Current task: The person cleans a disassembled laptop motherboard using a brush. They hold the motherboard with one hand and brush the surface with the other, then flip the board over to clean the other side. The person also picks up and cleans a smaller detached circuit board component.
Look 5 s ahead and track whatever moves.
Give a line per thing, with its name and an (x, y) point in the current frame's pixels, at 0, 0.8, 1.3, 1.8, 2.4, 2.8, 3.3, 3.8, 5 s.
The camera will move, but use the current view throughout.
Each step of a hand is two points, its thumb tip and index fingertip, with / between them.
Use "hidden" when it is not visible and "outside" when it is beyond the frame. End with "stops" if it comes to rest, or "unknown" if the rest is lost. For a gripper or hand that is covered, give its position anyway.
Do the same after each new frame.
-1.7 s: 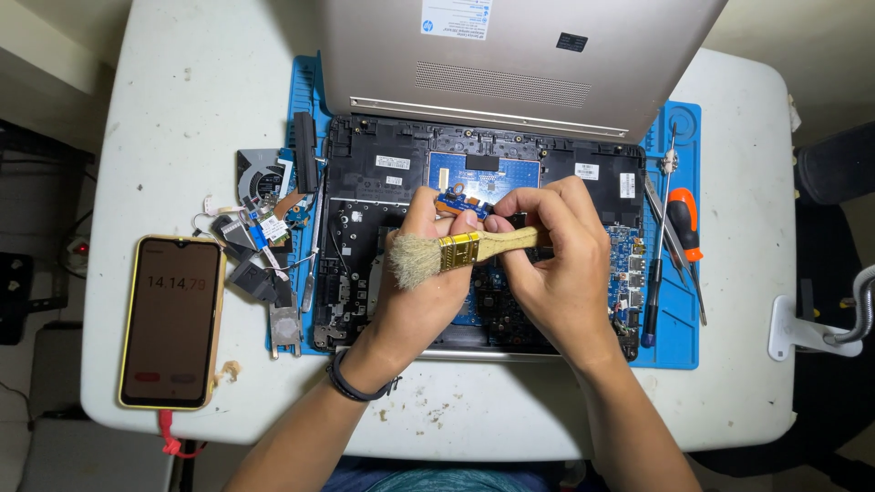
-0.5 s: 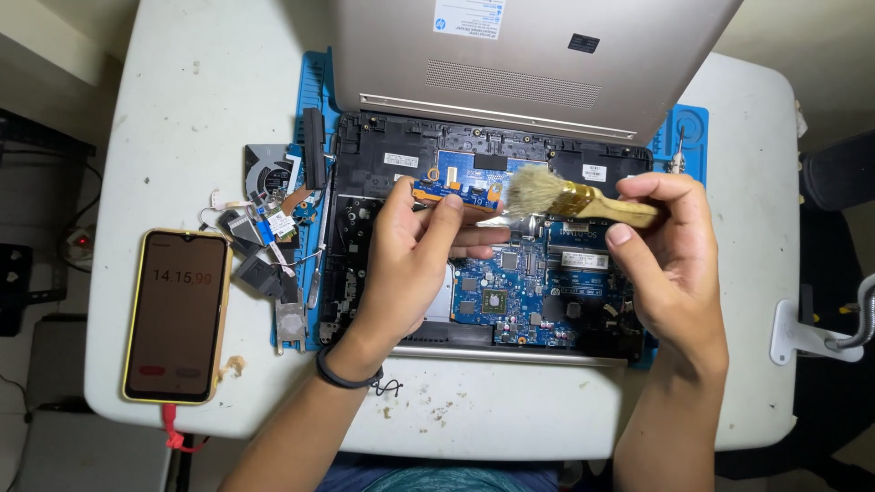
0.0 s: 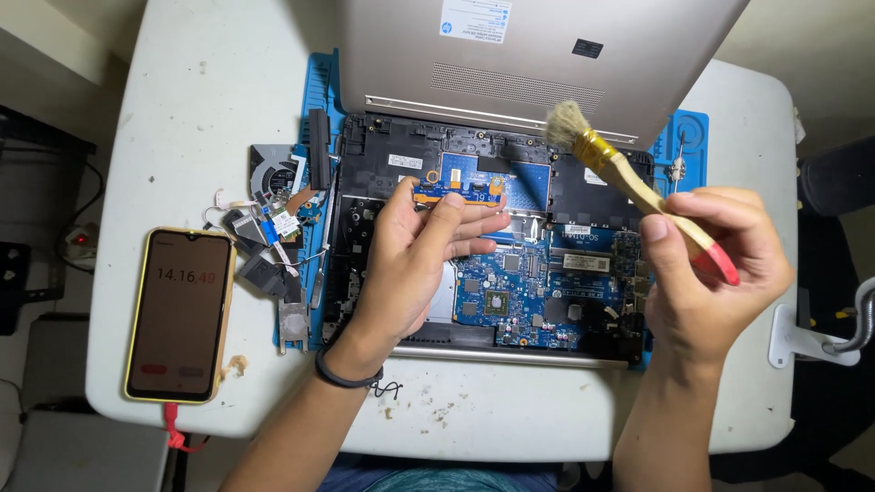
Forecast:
wooden paintbrush with red tip: (636, 189) (662, 229) (615, 238) (631, 247) (649, 238) (607, 237) (656, 239) (621, 240) (627, 236)
small blue and orange circuit board: (457, 195) (473, 204) (470, 204) (469, 204) (474, 207) (465, 205) (473, 207) (469, 208) (493, 191)
left hand: (455, 189)/(442, 215) (476, 207)/(472, 215) (478, 211)/(476, 218) (477, 210)/(468, 219) (479, 211)/(471, 219) (479, 214)/(474, 216) (476, 209)/(464, 221) (475, 214)/(464, 218) (499, 236)/(498, 211)
right hand: (654, 215)/(680, 206) (718, 247)/(728, 238) (646, 248)/(668, 245) (681, 256)/(706, 256) (697, 242)/(718, 246) (642, 244)/(661, 241) (703, 245)/(721, 249) (649, 250)/(672, 252) (670, 252)/(694, 245)

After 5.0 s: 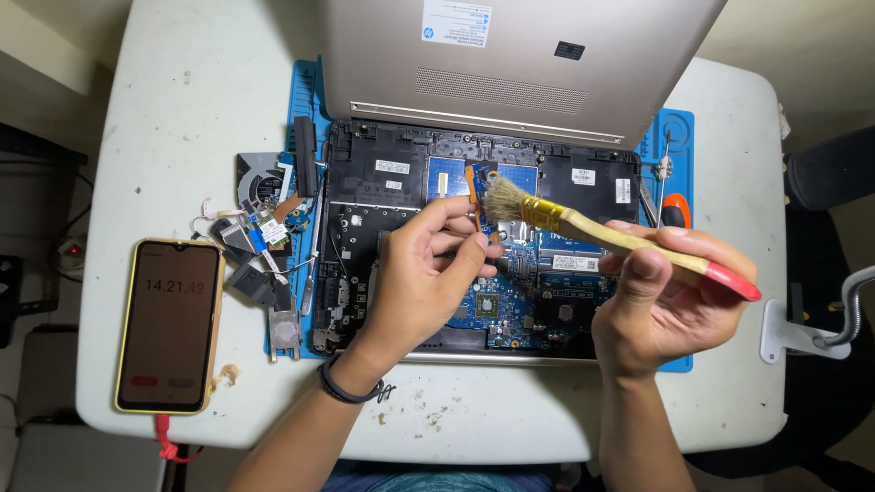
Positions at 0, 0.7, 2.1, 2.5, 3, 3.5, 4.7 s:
small blue and orange circuit board: (477, 194) (471, 198) (481, 212) (477, 211) (472, 203) (476, 211) (467, 207)
left hand: (484, 238)/(482, 214) (467, 235)/(481, 218) (463, 243)/(479, 237) (465, 240)/(488, 227) (464, 236)/(474, 222) (472, 239)/(479, 253) (466, 236)/(478, 240)
right hand: (649, 251)/(675, 244) (671, 258)/(691, 241) (650, 256)/(681, 258) (667, 262)/(689, 245) (628, 241)/(649, 249) (656, 261)/(679, 250) (637, 259)/(658, 248)

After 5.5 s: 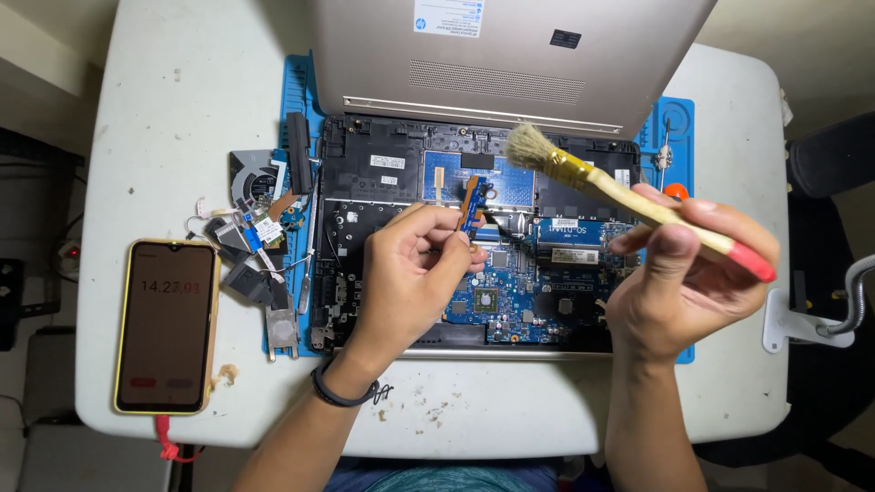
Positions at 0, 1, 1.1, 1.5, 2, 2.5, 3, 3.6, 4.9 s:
wooden paintbrush with red tip: (629, 200) (578, 236) (588, 225) (572, 244) (572, 246) (579, 233) (538, 230) (539, 227) (572, 240)
small blue and orange circuit board: (472, 205) (451, 192) (454, 197) (435, 195) (433, 206) (448, 211) (468, 227) (472, 229) (424, 199)
left hand: (466, 235)/(474, 244) (459, 229)/(466, 220) (457, 230)/(457, 223) (444, 226)/(449, 230) (433, 209)/(446, 217) (447, 215)/(452, 232) (481, 241)/(486, 262) (481, 240)/(485, 260) (431, 206)/(446, 204)
right hand: (680, 230)/(704, 216) (614, 241)/(634, 234) (617, 236)/(641, 235) (608, 252)/(625, 245) (596, 266)/(625, 260) (588, 267)/(603, 265) (502, 235)/(496, 230) (498, 235)/(498, 224) (611, 257)/(606, 248)

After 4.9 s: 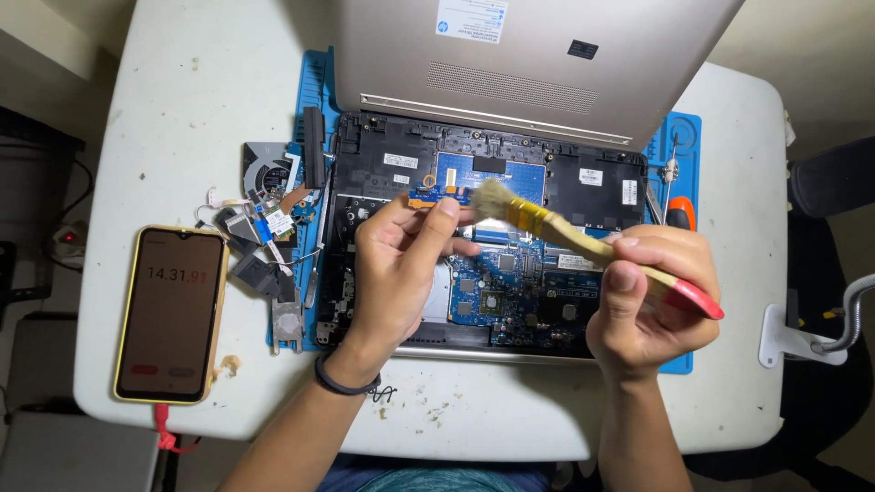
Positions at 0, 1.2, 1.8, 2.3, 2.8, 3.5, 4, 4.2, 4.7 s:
wooden paintbrush with red tip: (588, 245) (630, 245) (600, 245) (610, 250) (619, 251) (622, 240) (592, 256) (622, 239) (593, 242)
small blue and orange circuit board: (443, 198) (455, 203) (451, 203) (450, 203) (452, 205) (461, 195) (483, 192) (483, 199) (477, 213)
left hand: (450, 205)/(463, 204) (451, 208)/(467, 209) (452, 211)/(467, 214) (456, 213)/(472, 218) (452, 210)/(465, 219) (472, 226)/(464, 225) (461, 237)/(479, 211) (459, 236)/(475, 212) (458, 239)/(478, 219)
right hand: (627, 263)/(621, 254) (685, 270)/(683, 259) (636, 269)/(638, 262) (667, 277)/(664, 257) (665, 258)/(667, 256) (675, 256)/(674, 251) (645, 282)/(644, 265) (668, 268)/(678, 261) (631, 266)/(633, 254)

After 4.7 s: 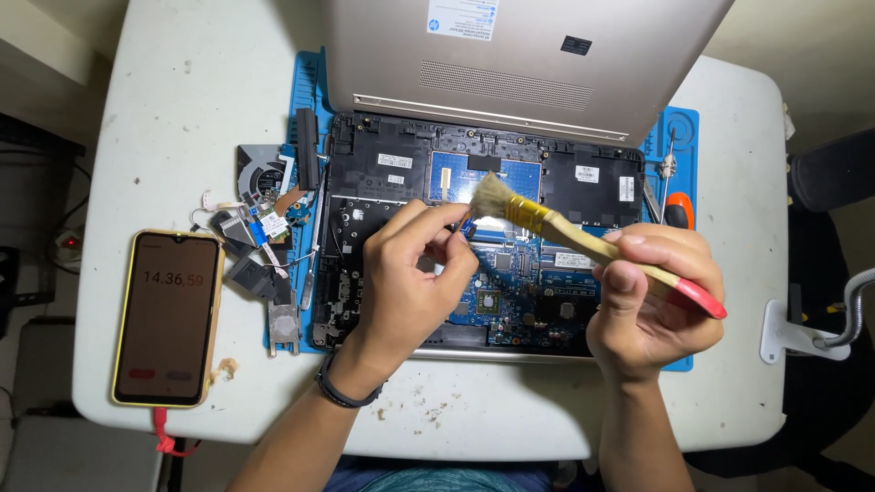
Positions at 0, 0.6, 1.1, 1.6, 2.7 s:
wooden paintbrush with red tip: (587, 241) (602, 240) (641, 207) (522, 228) (591, 233)
small blue and orange circuit board: (470, 212) (474, 214) (476, 201) (515, 223) (477, 219)
left hand: (452, 238)/(471, 219) (452, 237)/(471, 217) (457, 232)/(470, 203) (482, 254)/(503, 226) (467, 229)/(469, 240)
right hand: (624, 264)/(627, 251) (656, 258)/(654, 245) (688, 237)/(689, 223) (519, 262)/(517, 240) (628, 290)/(642, 260)

